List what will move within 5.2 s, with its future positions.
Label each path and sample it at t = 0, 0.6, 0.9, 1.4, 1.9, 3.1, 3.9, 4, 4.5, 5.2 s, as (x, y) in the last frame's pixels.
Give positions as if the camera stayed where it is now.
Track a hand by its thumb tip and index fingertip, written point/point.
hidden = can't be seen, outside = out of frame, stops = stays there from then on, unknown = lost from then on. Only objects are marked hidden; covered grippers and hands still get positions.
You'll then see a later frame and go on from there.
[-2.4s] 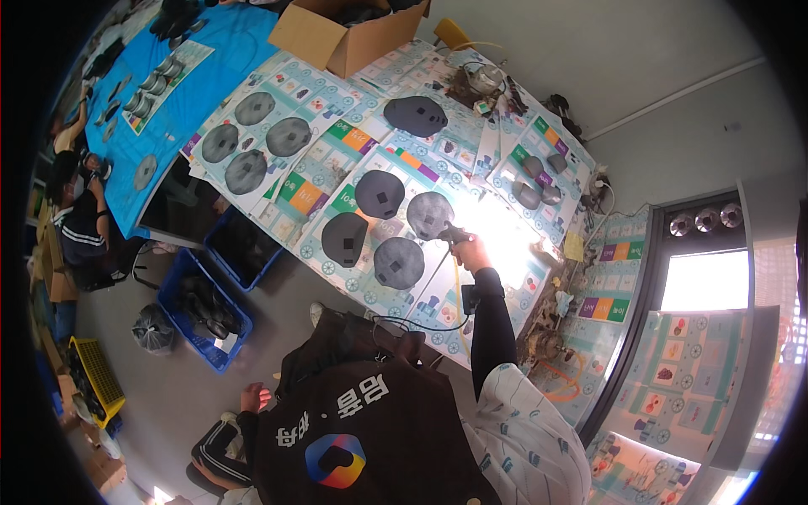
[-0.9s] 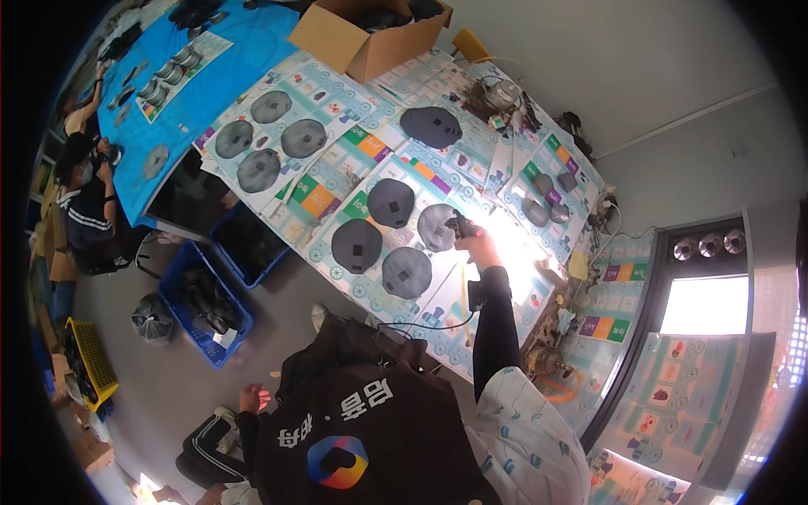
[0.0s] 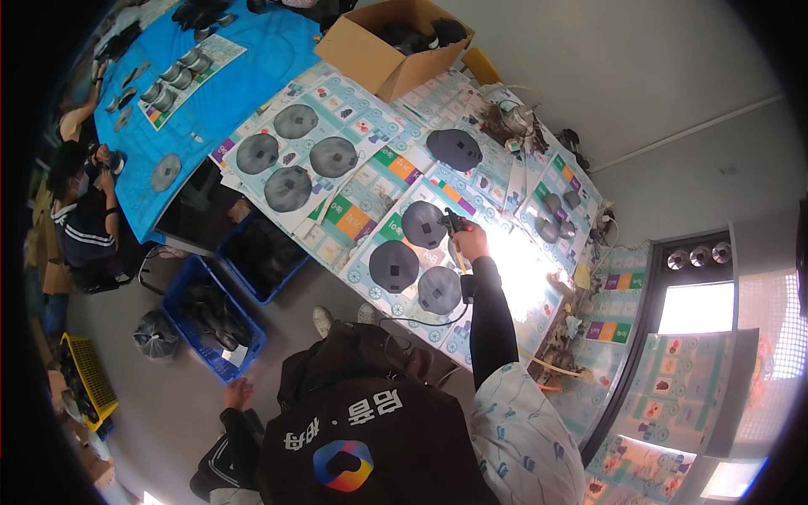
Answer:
black spray gun with orange hose: (456, 223) (446, 215) (436, 218) (448, 238) (447, 227) (463, 227) (453, 244) (455, 242) (435, 234) (459, 225)
left hand: (242, 380)/(246, 380) (260, 402)/(263, 401) (278, 368)/(280, 361) (254, 373)/(255, 369) (267, 395)/(267, 390) (272, 395)/(273, 391) (267, 388)/(270, 386) (269, 390)/(271, 386) (269, 388)/(271, 386) (271, 394)/(273, 392)
right hand: (456, 232)/(457, 229) (450, 230)/(450, 214) (437, 226)/(437, 220) (452, 244)/(450, 242) (449, 237)/(450, 228) (468, 233)/(466, 228) (457, 254)/(453, 252) (460, 253)/(457, 248) (441, 248)/(440, 246) (457, 238)/(456, 235)

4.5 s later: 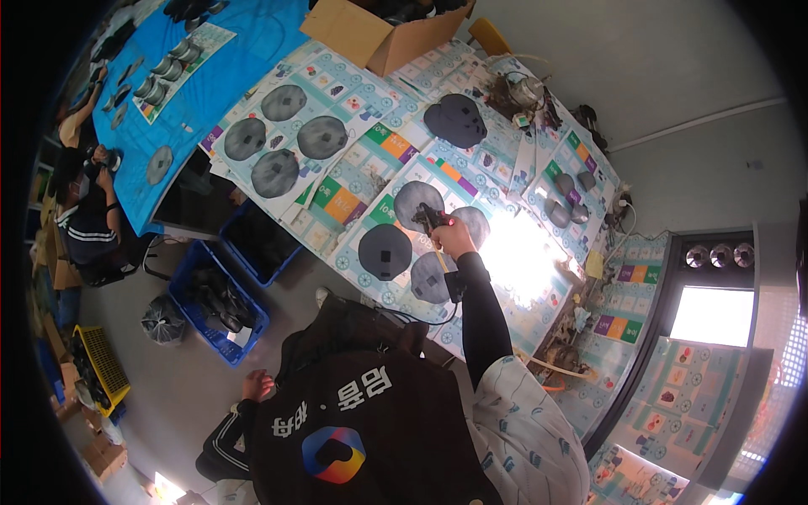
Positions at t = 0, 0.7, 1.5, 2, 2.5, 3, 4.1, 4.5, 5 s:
black spray gun with orange hose: (431, 217) (459, 207) (417, 250) (411, 242) (398, 247) (400, 261) (423, 259) (428, 255) (399, 259)
left hand: (265, 372)/(267, 369) (267, 378)/(269, 375) (266, 370)/(271, 370) (267, 375)/(272, 374) (266, 370)/(270, 369) (266, 372)/(271, 372) (268, 371)/(272, 371) (266, 370)/(271, 370) (334, 294)/(334, 291)
right hand: (437, 234)/(436, 231) (455, 221)/(455, 218) (416, 261)/(416, 250) (411, 256)/(415, 245) (403, 259)/(404, 248) (404, 268)/(399, 256) (434, 263)/(430, 257) (438, 264)/(435, 255) (408, 267)/(407, 266)

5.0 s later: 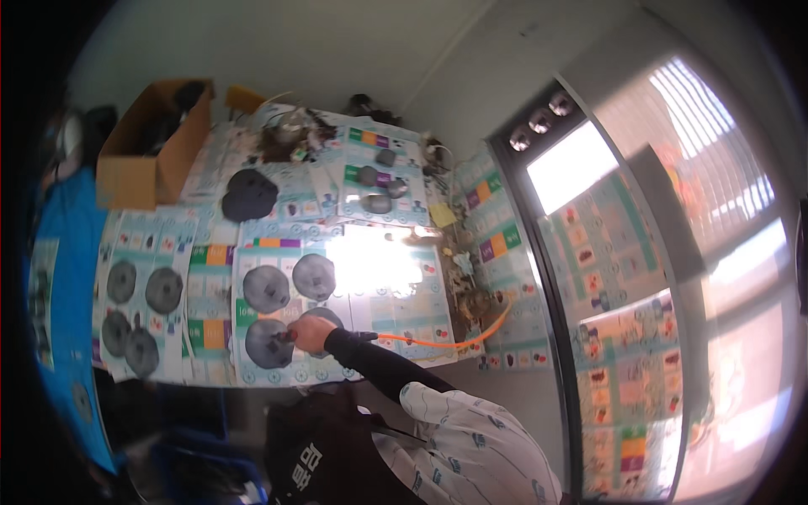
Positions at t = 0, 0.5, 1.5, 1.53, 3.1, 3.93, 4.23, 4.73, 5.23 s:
black spray gun with orange hose: (285, 337) (310, 333) (283, 351) (283, 347) (265, 354) (342, 343) hidden hidden hidden
left hand: (269, 400)/(267, 397) (264, 324)/(262, 316) outside outside (268, 492)/(272, 488) (260, 473)/(259, 469) (238, 470)/(235, 465) (185, 411)/(183, 411) (118, 353)/(112, 344)
right hand: (296, 339)/(296, 339) (294, 334)/(298, 332) (310, 341)/(307, 335) (307, 339)/(304, 333) (295, 350)/(292, 342) (364, 352)/(360, 340) (443, 346)/(450, 340) (446, 340)/(450, 332) (227, 358)/(229, 362)

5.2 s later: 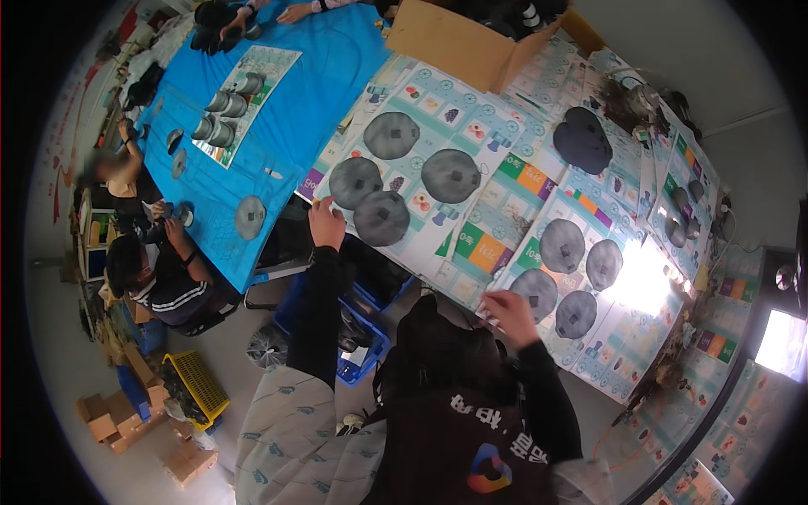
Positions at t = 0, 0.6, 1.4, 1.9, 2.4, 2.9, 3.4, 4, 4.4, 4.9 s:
round gray fabric piece: (355, 183) (349, 179) (345, 180) (347, 176) (375, 183) stops
round gray fabric piece: (381, 218) (378, 219) (400, 226) (398, 222) (408, 222) stops
round gray fabric piece: (534, 294) (534, 294) (534, 294) (534, 294) (534, 294) (534, 294) (534, 295) (536, 297) (528, 295) (565, 276)
left hand: (334, 212)/(331, 199) (340, 198)/(344, 184) (348, 186)/(346, 181) (343, 195)/(344, 184) (461, 265)/(463, 256) (521, 267)/(520, 263) (517, 264)/(513, 258) (517, 271)/(515, 266) (510, 265)/(504, 262) (532, 248)/(529, 247)
right hand: (489, 299)/(484, 299) (402, 239)/(402, 244) (432, 245)/(437, 226) (424, 243)/(425, 237) (491, 346)/(492, 336) (552, 394)/(556, 386) (563, 386)/(567, 378) (564, 382)/(567, 374) (566, 378)/(569, 371) (563, 363)/(565, 355)

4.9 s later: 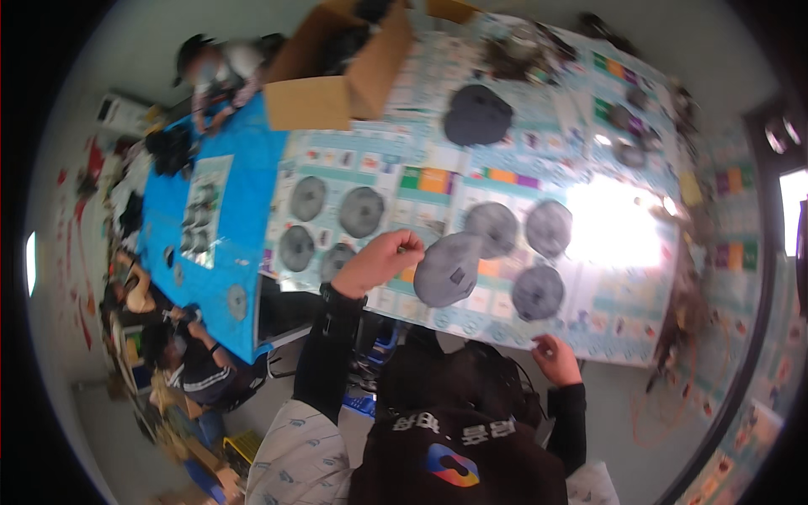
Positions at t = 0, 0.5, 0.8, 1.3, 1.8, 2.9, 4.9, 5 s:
printed poster sheet: (333, 208) (333, 208) (333, 208) (333, 208) (333, 208) (333, 208) (316, 224) (318, 223)
round gray fabric piece: (448, 269) (330, 156) (352, 157) (323, 149) (323, 149) (323, 149) (308, 164) (311, 163)
round gray fabric piece: (491, 229) (491, 229) (491, 229) (491, 229) (493, 232) (384, 153) (369, 159) (373, 159)
left hand: (417, 254)/(417, 253) (308, 154)/(311, 149) (323, 148)/(330, 145) (413, 197)/(412, 186) (476, 218)/(469, 211) (362, 161)/(361, 154) (360, 283)/(363, 285) (361, 285)/(363, 285)
right hand: (535, 352)/(537, 343) (490, 359)/(495, 352) (475, 365)/(480, 357) (494, 363)/(498, 354) (550, 390)/(554, 381) (526, 376)/(530, 367) (518, 356)/(518, 345) (517, 357)/(518, 346)

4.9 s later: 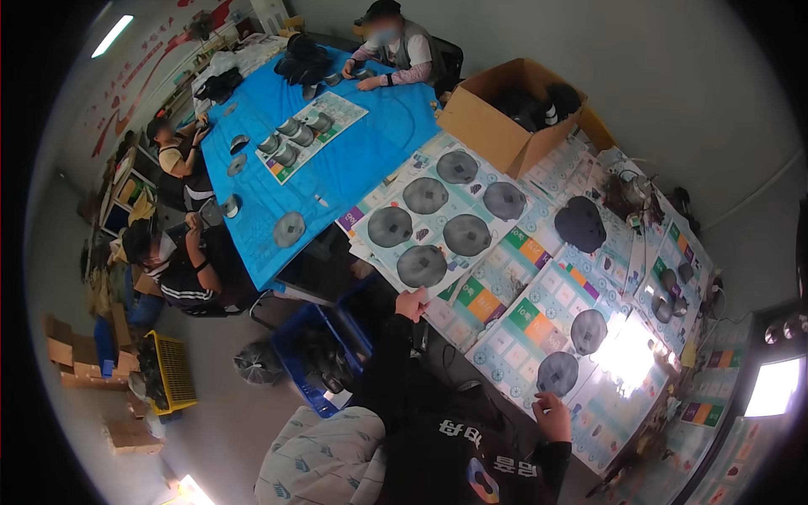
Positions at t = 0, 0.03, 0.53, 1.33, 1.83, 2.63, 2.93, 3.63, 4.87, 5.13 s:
printed poster sheet: (444, 216) (447, 216) (393, 199) (320, 101) (327, 90) (402, 120) stops
round gray fabric piece: (424, 196) (428, 197) (386, 185) (322, 103) (329, 97) hidden hidden hidden hidden hidden
round gray fabric piece: (389, 226) (393, 226) (345, 219) (293, 132) (302, 121) hidden hidden hidden hidden hidden
round gray fabric piece: (467, 235) (470, 235) (426, 229) (355, 113) (355, 99) hidden hidden hidden hidden hidden
round gray fabric piece: (422, 266) (425, 267) (375, 267) (325, 157) (326, 135) hidden hidden hidden hidden hidden
round gray fabric piece: (457, 168) (460, 169) (417, 149) (342, 75) (348, 71) hidden hidden hidden hidden hidden
round gray fabric piece: (504, 199) (507, 202) (473, 184) (383, 77) (379, 70) hidden hidden hidden hidden hidden
left hand: (423, 286)/(422, 289) (424, 287)/(423, 288) (371, 294)/(373, 286) (332, 172)/(333, 168) (325, 150)/(324, 150) (537, 327)/(533, 322) (560, 350)/(563, 341) (555, 351)/(554, 347) (576, 371)/(576, 370) (573, 369)/(571, 368)
right hand: (537, 404)/(541, 396) (536, 405)/(540, 397) (521, 377)/(524, 369) (496, 360)/(502, 353) (494, 380)/(502, 375) (564, 407)/(566, 407) (572, 391)/(574, 389) (572, 425)/(573, 423) stops

